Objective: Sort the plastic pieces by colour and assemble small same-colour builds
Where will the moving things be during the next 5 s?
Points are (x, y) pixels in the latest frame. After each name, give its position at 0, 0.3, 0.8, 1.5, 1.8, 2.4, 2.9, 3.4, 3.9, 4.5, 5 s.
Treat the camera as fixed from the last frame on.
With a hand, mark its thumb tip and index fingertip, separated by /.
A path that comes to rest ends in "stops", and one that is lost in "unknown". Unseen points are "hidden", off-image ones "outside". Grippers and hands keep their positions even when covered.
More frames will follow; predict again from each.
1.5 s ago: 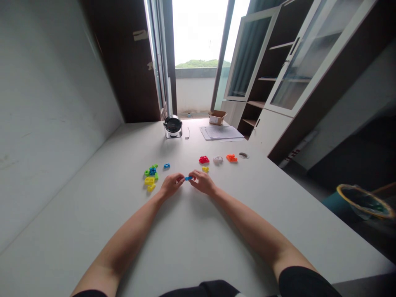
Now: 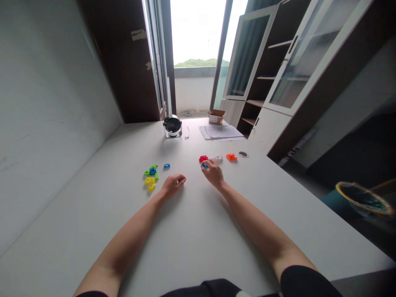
small blue plastic build: (205, 166) (220, 165) stops
small blue plastic build: (166, 166) (166, 166) (166, 166) (178, 172) (180, 177) (189, 177) (188, 179) (190, 178) (188, 178) stops
left hand: (184, 181)/(186, 182) (180, 177)/(182, 178) (172, 174)/(171, 167) (177, 177)/(179, 174) (179, 180)/(180, 178) (187, 179)/(187, 177) (185, 180)/(187, 177) (187, 181)/(188, 180) (185, 177)/(185, 177) (185, 180)/(187, 176) (186, 178)/(185, 179)
right hand: (204, 167)/(202, 164) (219, 166)/(219, 164) (211, 165)/(208, 164) (192, 183)/(190, 185) (193, 182)/(189, 183) (190, 181)/(188, 179) (191, 180)/(191, 180) (189, 181)/(190, 180) (190, 183)/(190, 178) (189, 179)/(190, 181) (189, 181)/(189, 176)

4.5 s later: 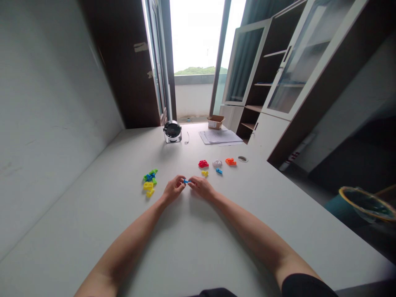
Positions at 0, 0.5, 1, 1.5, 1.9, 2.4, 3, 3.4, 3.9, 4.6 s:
small blue plastic build: (186, 181) (186, 180) (187, 181) (186, 180) (186, 179) (187, 181) (216, 167) stops
right hand: (188, 184)/(189, 186) (188, 185)/(188, 180) (188, 185)/(188, 182) (189, 184)/(189, 183) (189, 185)/(188, 181) (189, 185)/(188, 183) (216, 169)/(218, 167) (216, 170)/(219, 166) (218, 170)/(220, 166) (216, 168)/(216, 164)

